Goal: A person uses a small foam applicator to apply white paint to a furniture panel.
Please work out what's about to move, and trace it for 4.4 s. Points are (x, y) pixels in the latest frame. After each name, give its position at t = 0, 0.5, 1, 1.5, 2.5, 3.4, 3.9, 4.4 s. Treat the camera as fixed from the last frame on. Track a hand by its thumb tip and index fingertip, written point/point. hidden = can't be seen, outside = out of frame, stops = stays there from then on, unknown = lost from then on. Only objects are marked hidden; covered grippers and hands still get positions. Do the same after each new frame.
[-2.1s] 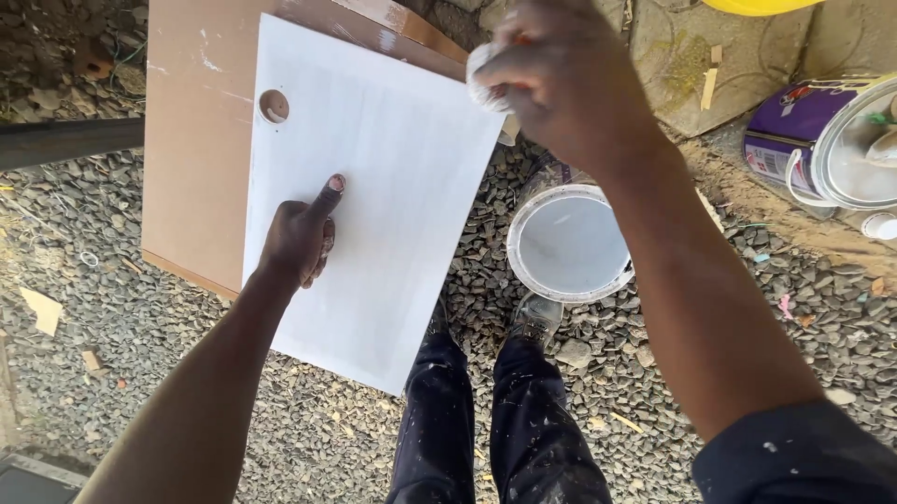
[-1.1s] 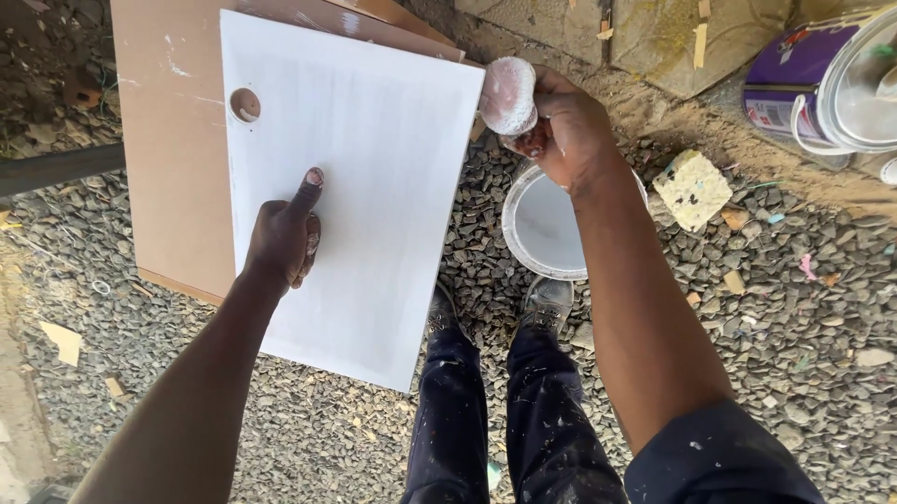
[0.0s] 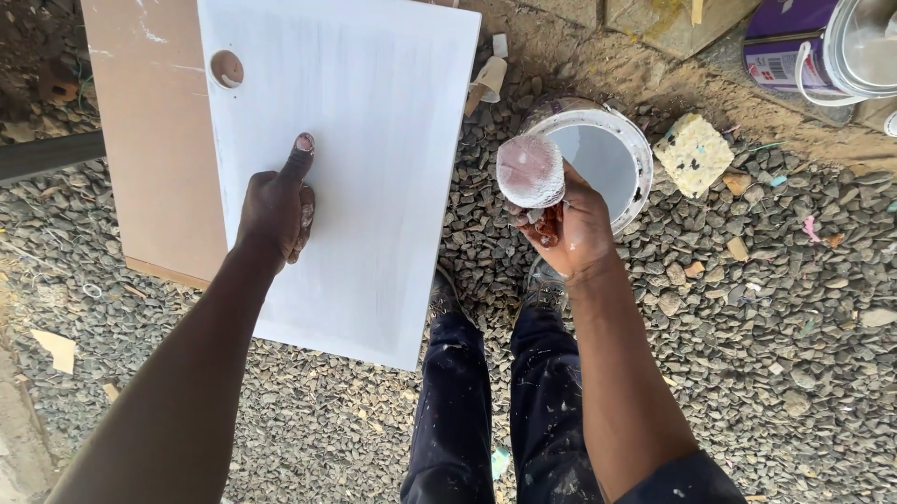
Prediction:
cloth-wrapped foam applicator: (531, 175) (558, 199) (557, 148) (546, 178) (539, 257) (555, 253) (512, 158) (473, 150)
left hand: (303, 130)/(310, 217) (298, 134)/(306, 223) (294, 134)/(302, 221) (302, 135)/(309, 215) (463, 218)/(515, 215) (501, 309)/(520, 302) (229, 146)/(260, 225) (223, 138)/(273, 224)
right hand: (537, 180)/(519, 153) (562, 211)/(581, 191) (555, 160)/(568, 139) (562, 166)/(557, 167) (540, 246)/(545, 245) (561, 259)/(545, 240) (522, 162)/(527, 152) (478, 152)/(484, 141)

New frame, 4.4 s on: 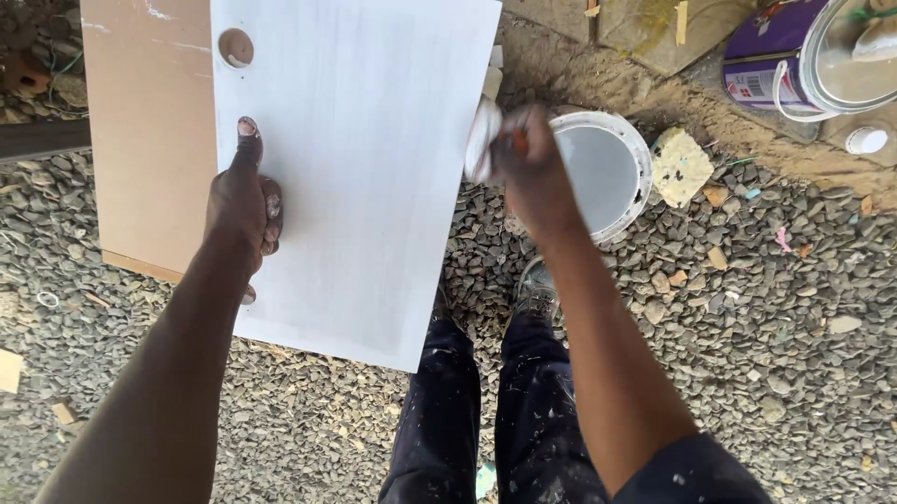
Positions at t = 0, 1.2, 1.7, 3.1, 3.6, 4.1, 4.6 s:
white painted furniture panel: (345, 171) (348, 177) (352, 179) (367, 182) (373, 191) stops
cloth-wrapped foam applicator: (486, 141) (483, 223) (478, 218) (525, 122) (463, 278) (431, 364) (451, 371)
left hand: (237, 113)/(283, 208) (244, 120)/(284, 205) (252, 127)/(268, 211) (275, 132)/(281, 211) (269, 132)/(300, 214) (263, 139)/(301, 218) (258, 139)/(293, 222)
right hand: (492, 143)/(497, 134) (481, 219)/(471, 237) (488, 224)/(460, 230) (508, 133)/(493, 82) (462, 267)/(442, 258) (416, 345)/(399, 343) (468, 369)/(439, 359)

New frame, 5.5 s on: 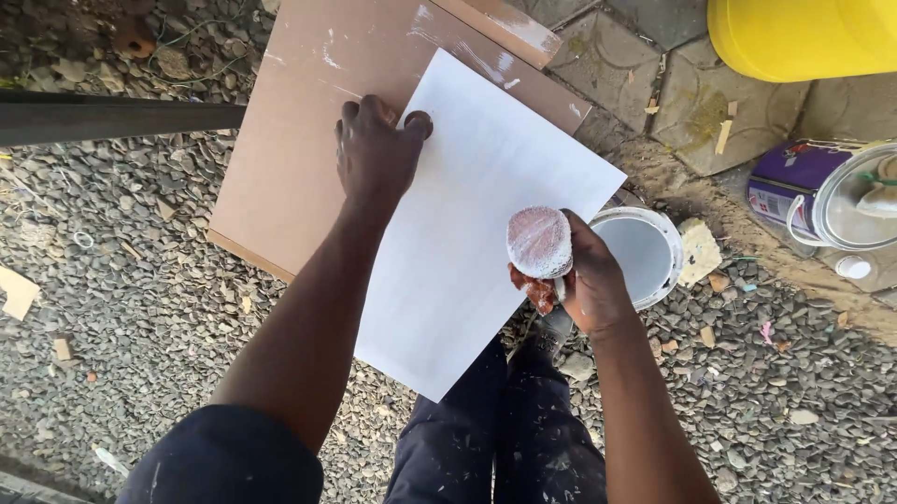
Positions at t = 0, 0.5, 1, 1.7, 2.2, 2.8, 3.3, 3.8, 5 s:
white painted furniture panel: (468, 224) (453, 223) (419, 231) (384, 180) (385, 179) (415, 199) stops
cloth-wrapped foam applicator: (538, 246) (584, 265) (667, 316) (609, 236) (606, 230) (614, 252) (738, 248) (671, 209) (758, 252)
open paint can with white rim: (634, 255) (634, 255) (634, 255) (634, 255) (634, 255) (634, 255) (619, 244) (601, 254) (660, 265)
left hand: (421, 125)/(392, 119) (415, 120)/(397, 106) (511, 119)/(486, 130) (591, 175)/(543, 165) (585, 167)/(547, 151) (597, 337)/(583, 322) (557, 251)/(544, 250) (561, 238)/(579, 232) (632, 226)/(637, 223)
right hand: (549, 237)/(530, 219) (595, 267)/(577, 239) (677, 322)/(651, 299) (608, 237)/(619, 224) (605, 229)/(597, 234) (631, 250)/(622, 248) (735, 256)/(727, 252) (655, 225)/(663, 228) (724, 247)/(719, 256)

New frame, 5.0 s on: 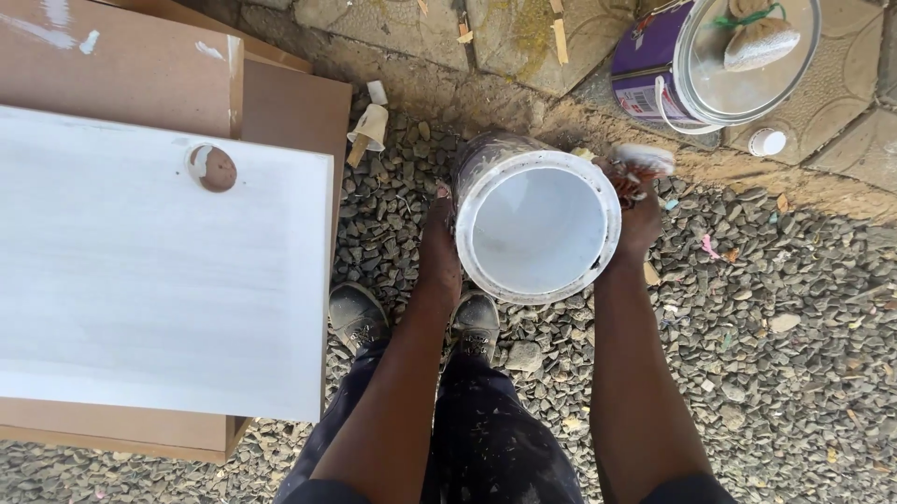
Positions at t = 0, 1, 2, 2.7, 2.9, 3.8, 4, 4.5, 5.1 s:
cloth-wrapped foam applicator: (639, 164) (687, 211) (533, 231) (516, 190) (511, 213) (502, 236) (493, 267) (493, 241) (470, 324)
open paint can with white rim: (533, 221) (589, 277) (540, 209) stops
left hand: (450, 189)/(470, 181) (482, 258)/(482, 236) (427, 248)/(434, 233) (443, 257)/(441, 251) (451, 261)/(445, 253) (457, 262)/(466, 272) (459, 260)/(466, 269) (460, 267)/(469, 271) (412, 409)/(426, 390)
right hand: (597, 172)/(601, 184) (687, 201)/(701, 205) (547, 244)/(554, 224) (523, 182)/(527, 190) (526, 204)/(518, 204) (505, 238)/(514, 236) (492, 263)/(499, 259) (508, 248)/(503, 240) (486, 343)/(466, 290)

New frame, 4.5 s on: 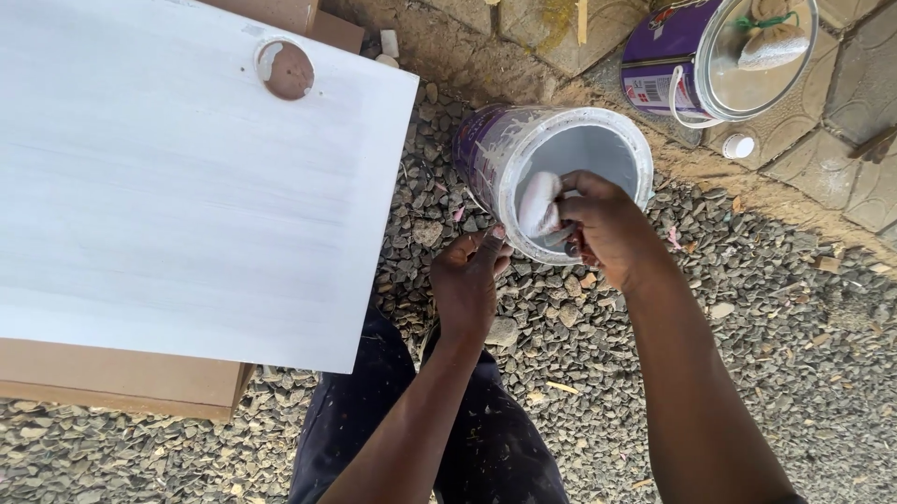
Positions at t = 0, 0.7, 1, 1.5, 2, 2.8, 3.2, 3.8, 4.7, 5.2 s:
white painted furniture panel: (171, 185) (171, 185) (171, 185) (79, 183) (73, 180) (81, 174) (80, 171) (94, 169) (84, 164) (78, 164)
cloth-wrapped foam applicator: (541, 206) (531, 280) (450, 290) (388, 349) (388, 340) (445, 93) (415, 127) (369, 365) (428, 146) (368, 376)
left hand: (501, 231)/(503, 236) (477, 361)/(486, 344) (257, 267)/(289, 344) (176, 72)/(169, 232) (176, 58)/(177, 220) (176, 56)/(183, 222) (183, 53)/(188, 220) (175, 51)/(194, 222) (173, 49)/(188, 213) (168, 54)/(191, 216)
right hand: (559, 213)/(548, 206) (549, 299)/(528, 248) (460, 302)/(462, 277) (402, 337)/(402, 346) (413, 319)/(404, 335) (470, 82)/(448, 65) (419, 118)/(392, 93) (370, 350)/(352, 351) (421, 123)/(399, 117) (367, 354)/(350, 354)

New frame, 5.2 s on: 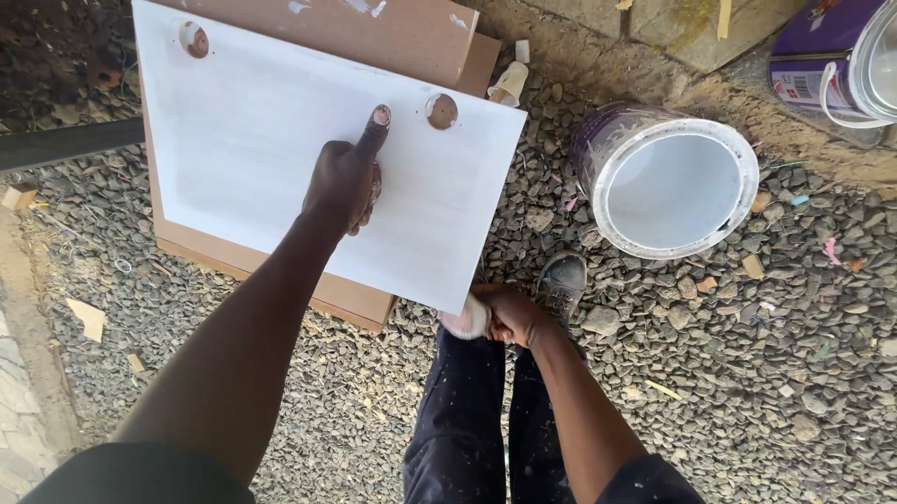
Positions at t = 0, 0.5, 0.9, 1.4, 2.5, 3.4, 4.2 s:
white painted furniture panel: (322, 157) (318, 160) (307, 169) (288, 167) (327, 172) (280, 221) (255, 240)
cloth-wrapped foam applicator: (467, 318) (560, 87) (478, 239) (471, 299) (404, 211) (340, 232) (592, 227)
left hand: (378, 103)/(378, 190) (384, 104)/(362, 188) (374, 100)/(358, 187) (371, 109)/(366, 191) (174, 38)/(206, 30) (215, 313)/(222, 274) (339, 334)/(331, 322)
right hand: (468, 301)/(456, 299) (580, 75)/(543, 79) (471, 239)/(473, 235) (490, 302)/(489, 288) (416, 212)/(417, 195) (351, 238)/(357, 217) (604, 236)/(599, 209)

